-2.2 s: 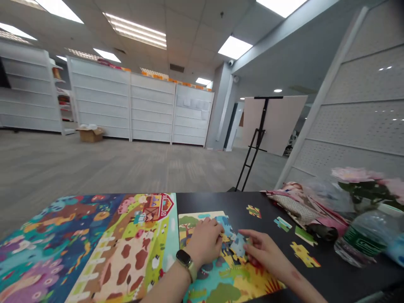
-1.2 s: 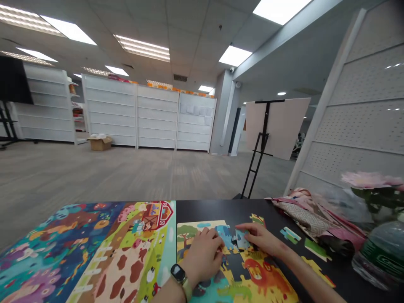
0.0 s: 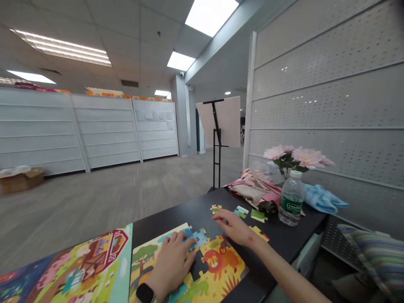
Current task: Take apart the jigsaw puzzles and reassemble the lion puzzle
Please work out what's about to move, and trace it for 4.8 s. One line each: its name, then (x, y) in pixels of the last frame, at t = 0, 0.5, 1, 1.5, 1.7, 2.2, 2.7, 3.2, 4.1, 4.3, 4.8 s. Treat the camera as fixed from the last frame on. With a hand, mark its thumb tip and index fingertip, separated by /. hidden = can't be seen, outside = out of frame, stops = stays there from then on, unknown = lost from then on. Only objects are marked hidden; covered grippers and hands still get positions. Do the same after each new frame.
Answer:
yellow puzzle piece: (259, 234) (259, 234) (245, 235) (196, 253) (192, 261) (194, 255) hidden hidden hidden hidden hidden
yellow, green and brown puzzle piece: (216, 209) (216, 209) (216, 209) (216, 209) (216, 209) (216, 209) (214, 208) (213, 221) (209, 227) stops
left hand: (195, 251)/(198, 244) (193, 250)/(197, 244) (174, 236)/(177, 232) (182, 251)/(181, 243) (182, 252)/(181, 243) (188, 259)/(182, 245) (193, 272)/(183, 244) stops
right hand: (219, 222)/(213, 222) (262, 239)/(256, 224) (245, 237)/(246, 227) (194, 251)/(196, 244) (194, 254)/(196, 247) (194, 260)/(196, 253) (213, 213)/(214, 208) (209, 216)/(209, 213) (206, 226)/(206, 223) stops

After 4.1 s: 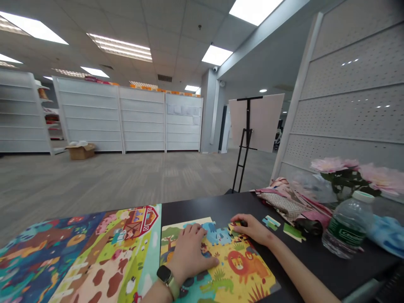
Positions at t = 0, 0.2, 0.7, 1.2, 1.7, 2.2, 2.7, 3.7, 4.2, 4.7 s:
blue, green and white puzzle piece: (271, 223) (271, 223) (271, 223) (269, 221) (235, 214) (220, 216) (222, 217) (217, 223) stops
green corner puzzle piece: (293, 231) (293, 231) (293, 231) (293, 231) (293, 231) (293, 231) (293, 231) (293, 231) (285, 234) (297, 246)
right hand: (233, 228)/(232, 224) (233, 229)/(232, 225) (235, 230)/(233, 224) (263, 219)/(261, 216) (238, 213)/(234, 207) (221, 213)/(221, 210) (221, 211)/(219, 209) (247, 216)/(239, 211) (289, 244)/(274, 223) (312, 254)/(284, 238)

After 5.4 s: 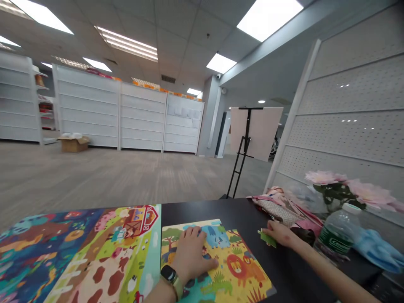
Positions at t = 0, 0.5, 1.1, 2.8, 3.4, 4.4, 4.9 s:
green corner puzzle piece: (268, 238) (237, 220) (229, 220) hidden hidden hidden hidden
lion jungle jigsaw puzzle: (211, 267) (211, 267) (211, 267) (238, 237) (227, 246) (219, 234) (242, 238)
farm cow jigsaw puzzle: (114, 255) (114, 255) (114, 255) (118, 257) (153, 258) (168, 249) (168, 249)
dark blue ocean jigsaw puzzle: (38, 254) (38, 254) (38, 254) outside outside (33, 300) (42, 296)
left hand: (218, 266)/(208, 240) (217, 260)/(207, 238) (219, 268)/(209, 237) (94, 262)/(89, 236) (132, 267)/(119, 239) unknown
right hand: (261, 229)/(270, 233) (234, 219)/(240, 217) (225, 218)/(223, 215) (244, 236)/(245, 222) (208, 244)/(213, 226) (207, 265)/(207, 237) (225, 242)/(226, 226)

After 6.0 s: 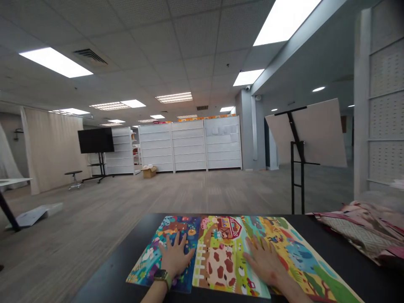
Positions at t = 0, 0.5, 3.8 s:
lion jungle jigsaw puzzle: (287, 255) (294, 257) (292, 263)
left hand: (194, 247)/(185, 233) (197, 254)/(186, 235) (146, 263)/(142, 257)
right hand: (244, 252)/(247, 238) (247, 261)/(249, 244) (321, 269)/(322, 271)

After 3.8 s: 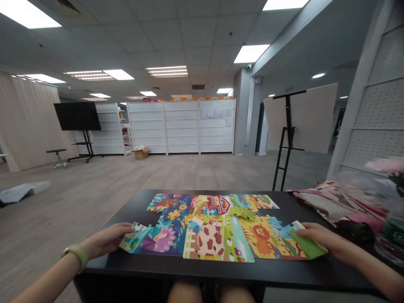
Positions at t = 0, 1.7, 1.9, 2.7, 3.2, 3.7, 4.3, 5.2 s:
lion jungle jigsaw puzzle: (270, 228) (257, 226) stops
farm cow jigsaw puzzle: (215, 226) (215, 226) (215, 226) (215, 226) (209, 226) (211, 233) (210, 236) (209, 222)
dark blue ocean jigsaw puzzle: (159, 225) (168, 219) stops
left hand: (140, 231)/(136, 227) (170, 231)/(166, 218) (171, 232)/(166, 216) (188, 235)/(188, 224) (192, 255)/(198, 237) (201, 286)/(202, 262) (202, 281)/(201, 261) (205, 243)/(210, 242)
right hand: (293, 232)/(294, 233) (256, 224)/(256, 224) (253, 231)/(252, 227) unknown

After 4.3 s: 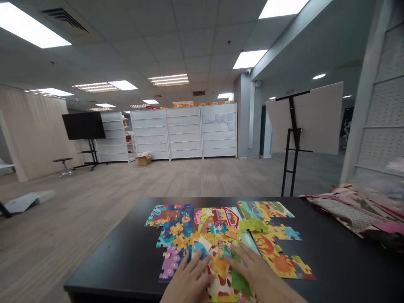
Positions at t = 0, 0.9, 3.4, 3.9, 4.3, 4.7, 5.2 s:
lion jungle jigsaw puzzle: (269, 237) (269, 237) (264, 226) (267, 228) (265, 225) (256, 224) (256, 228)
farm cow jigsaw puzzle: (218, 248) (217, 233) (217, 221) stops
dark blue ocean jigsaw puzzle: (172, 233) (172, 233) (170, 221) (182, 214) (184, 215) (186, 217) (185, 221)
left hand: outside/(210, 279) (214, 258)/(219, 257) (164, 203)/(159, 201) (178, 203)/(179, 199) unknown
right hand: (243, 282)/(223, 258) (236, 257)/(220, 247) (266, 202)/(266, 201) (273, 204)/(275, 206) (277, 200)/(277, 199) (259, 193)/(257, 194) (255, 211)/(255, 203)

